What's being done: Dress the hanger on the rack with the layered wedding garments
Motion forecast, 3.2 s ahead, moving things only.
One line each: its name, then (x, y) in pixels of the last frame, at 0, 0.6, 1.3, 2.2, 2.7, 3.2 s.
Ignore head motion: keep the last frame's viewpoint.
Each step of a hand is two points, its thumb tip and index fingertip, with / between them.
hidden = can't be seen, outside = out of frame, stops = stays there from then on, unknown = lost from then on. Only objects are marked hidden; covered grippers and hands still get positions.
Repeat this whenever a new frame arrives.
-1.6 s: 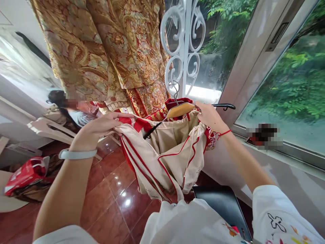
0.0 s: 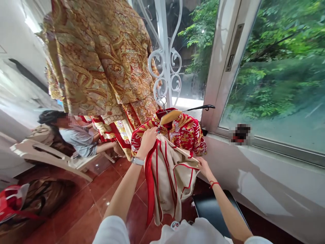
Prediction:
cream satin garment with red trim: (169, 173) (179, 163) (172, 157) (166, 152) (166, 156) (156, 154)
left hand: (157, 132)/(159, 130) (151, 133)/(155, 127) (192, 125)/(199, 115) (149, 133)/(136, 126) (132, 135)/(129, 128) (109, 102)/(105, 97)
right hand: (198, 162)/(194, 161) (211, 107)/(208, 113) (200, 112)/(203, 111) (190, 124)/(190, 116) (191, 123)/(188, 118) (192, 126)/(188, 121)

